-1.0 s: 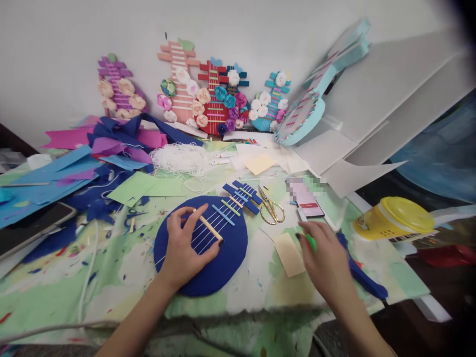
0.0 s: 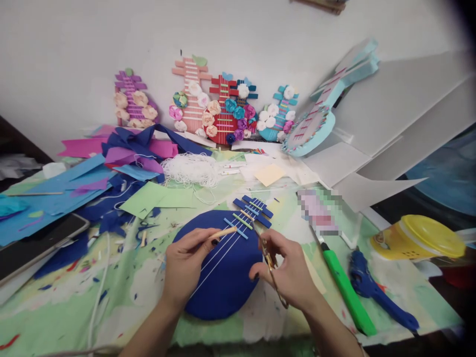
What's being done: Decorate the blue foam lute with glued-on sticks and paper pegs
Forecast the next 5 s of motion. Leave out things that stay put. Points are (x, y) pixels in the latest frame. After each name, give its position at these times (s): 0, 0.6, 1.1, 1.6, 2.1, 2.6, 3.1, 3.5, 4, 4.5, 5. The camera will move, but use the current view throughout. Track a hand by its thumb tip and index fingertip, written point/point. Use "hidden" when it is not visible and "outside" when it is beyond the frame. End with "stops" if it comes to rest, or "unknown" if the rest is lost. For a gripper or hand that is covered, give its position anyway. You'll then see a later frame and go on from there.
pale yellow stick: (222, 234) (219, 240) (220, 239) (220, 244) (217, 243) (217, 250) (219, 251) (217, 256) (220, 258) stops
gold scissors: (269, 263) (251, 263) (261, 261) (256, 261) (257, 261) (257, 261) (260, 259) (257, 262) (262, 259) (260, 265) (266, 258)
left hand: (216, 237)/(221, 233) (215, 241)/(220, 241) (216, 242)/(222, 238) (219, 244)/(225, 247) (216, 242)/(222, 246) (217, 245)/(222, 260) (214, 245)/(214, 267) (216, 248)/(215, 274) (220, 250)/(213, 278) (220, 253)/(212, 281) (221, 254)/(208, 281)
right hand: (245, 265)/(260, 255) (228, 270)/(254, 269) (235, 271)/(261, 265) (234, 274)/(260, 271) (232, 283)/(258, 267) (235, 285)/(261, 268) (241, 272)/(268, 267) (236, 292)/(262, 269) (243, 279)/(272, 270) (243, 301)/(267, 273) (247, 283)/(275, 271)

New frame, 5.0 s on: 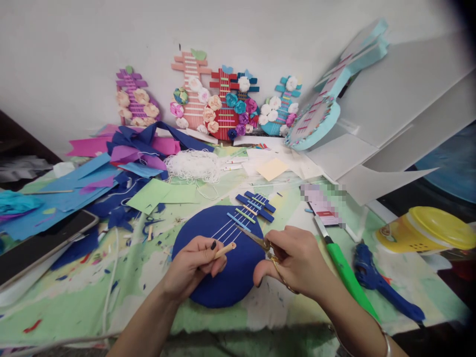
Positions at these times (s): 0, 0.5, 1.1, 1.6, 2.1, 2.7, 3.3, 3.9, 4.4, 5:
pale yellow stick: (222, 252) (220, 251) (226, 252) (223, 237) (223, 246) (225, 248) (227, 244) (228, 249) (231, 250) (243, 252)
gold scissors: (269, 250) (264, 253) (269, 249) (272, 252) (271, 260) (270, 263) (271, 258) (270, 264) (275, 259) (292, 242)
left hand: (223, 246)/(211, 272) (222, 245)/(212, 270) (226, 249)/(217, 276) (226, 241)/(230, 244) (226, 248)/(233, 246) (227, 249)/(234, 248) (228, 248)/(231, 246) (229, 250)/(232, 255) (229, 252)/(234, 251) (228, 244)/(246, 240)
right hand: (249, 273)/(278, 262) (248, 270)/(271, 255) (255, 258)/(282, 257) (250, 268)/(278, 264) (249, 278)/(279, 275) (251, 282)/(280, 274) (248, 280)/(278, 273) (249, 284)/(279, 278) (257, 274)/(279, 269) (299, 245)/(294, 237)

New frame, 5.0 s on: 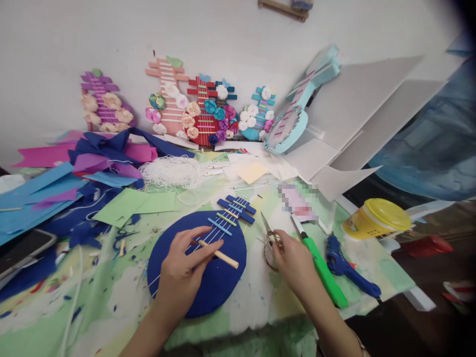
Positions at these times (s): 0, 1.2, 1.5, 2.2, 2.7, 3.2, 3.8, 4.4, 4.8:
pale yellow stick: (220, 255) (222, 264) (216, 263) (202, 260) (212, 262) (207, 262) (211, 274) (214, 285) (215, 292)
gold scissors: (271, 240) (262, 247) stops
blue hot glue gun: (345, 267) (345, 267) (345, 267) (316, 279) (288, 290) (280, 299) (276, 287) (279, 272) (280, 263)
left hand: (206, 249)/(223, 243) (219, 282)/(216, 235) (216, 284)/(203, 238) (203, 294)/(183, 248) (213, 301)/(192, 248) (207, 301)/(187, 253) (207, 322)/(189, 263) (207, 345)/(192, 273) (207, 355)/(194, 279)
right hand: (276, 242)/(272, 236) (221, 277)/(218, 287) (267, 264)/(260, 260) unknown

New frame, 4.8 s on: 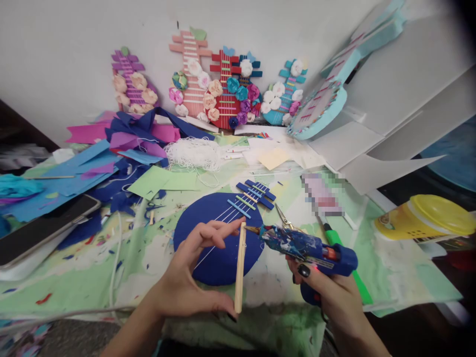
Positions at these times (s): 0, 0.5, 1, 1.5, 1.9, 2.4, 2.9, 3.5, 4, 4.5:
pale yellow stick: (240, 267) (238, 264) (234, 272) (238, 268) (236, 263) (235, 261) (235, 260) (236, 263) (236, 260) (233, 257)
blue hot glue gun: (307, 250) (305, 262) (295, 255) (289, 259) (293, 250) (297, 253) (300, 250) (296, 248) (296, 252) (292, 240)
left hand: (232, 320)/(221, 251) (228, 319)/(217, 250) (220, 341)/(217, 252) (227, 334)/(219, 253) (226, 320)/(214, 250) (225, 309)/(216, 248) (224, 306)/(216, 249) (224, 314)/(215, 250) (226, 306)/(215, 248) (223, 312)/(213, 245)
right hand: (297, 265)/(296, 275) (302, 278)/(296, 280) (299, 273)/(290, 278) (296, 278)/(287, 283) (297, 267)/(289, 277) (296, 269)/(294, 282) (300, 263)/(296, 278) (295, 268)/(286, 276) (295, 271)/(287, 274) (292, 254)/(281, 264)

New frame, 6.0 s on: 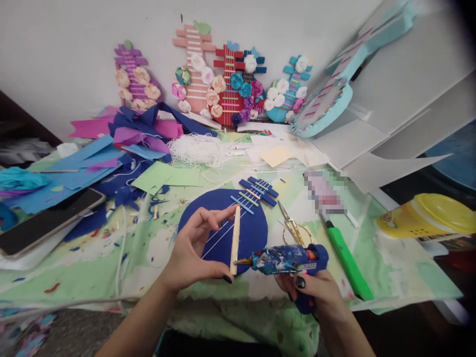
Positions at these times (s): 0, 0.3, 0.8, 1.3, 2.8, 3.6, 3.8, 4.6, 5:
blue foam lute: (231, 226) (231, 226) (231, 226) (231, 226) (231, 226) (230, 222) (233, 200) (237, 198) (251, 189)
pale yellow stick: (236, 240) (237, 238) (234, 236) (237, 238) (219, 227) (216, 223) (222, 214) (234, 201) (250, 191)
blue hot glue gun: (290, 261) (296, 257) (293, 261) (288, 255) (349, 232) (361, 250) stops
left hand: (230, 280)/(214, 233) (232, 278)/(215, 233) (229, 275)/(213, 230) (233, 274)/(216, 233) (219, 251)/(205, 219) (219, 241)/(202, 202) (228, 232)/(206, 192) (240, 216)/(231, 189) (255, 207)/(249, 182)
right hand: (296, 280)/(292, 292) (300, 278)/(294, 289) (297, 279)/(299, 290) (293, 274)/(287, 280) (336, 242)/(348, 236) (255, 230)/(259, 229) (257, 233)/(262, 226) (253, 234)/(261, 228) (263, 227)/(271, 218)

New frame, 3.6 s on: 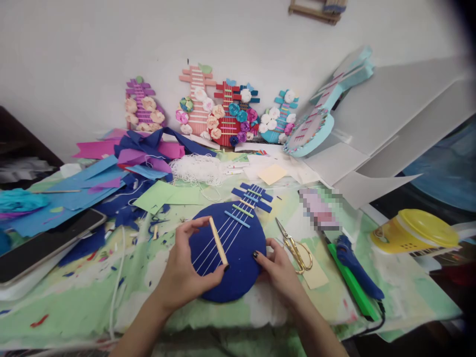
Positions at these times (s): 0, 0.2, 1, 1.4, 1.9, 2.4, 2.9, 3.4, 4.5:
blue foam lute: (232, 241) (235, 220) (238, 217) (251, 209) (248, 205) (248, 205) stops
pale yellow stick: (218, 242) (223, 233) (235, 220) (250, 211) (246, 205) stops
left hand: (221, 261)/(205, 222) (229, 251)/(209, 212) (241, 235)/(232, 208) (254, 226)/(249, 202) (250, 220)/(247, 198) (248, 221)/(246, 197) (248, 220)/(247, 193) (247, 221)/(246, 198) (251, 221)/(248, 193)
right hand: (255, 249)/(258, 247) (257, 251)/(262, 244) (253, 252)/(260, 246) (262, 245)/(270, 236) (256, 240)/(270, 227) stops

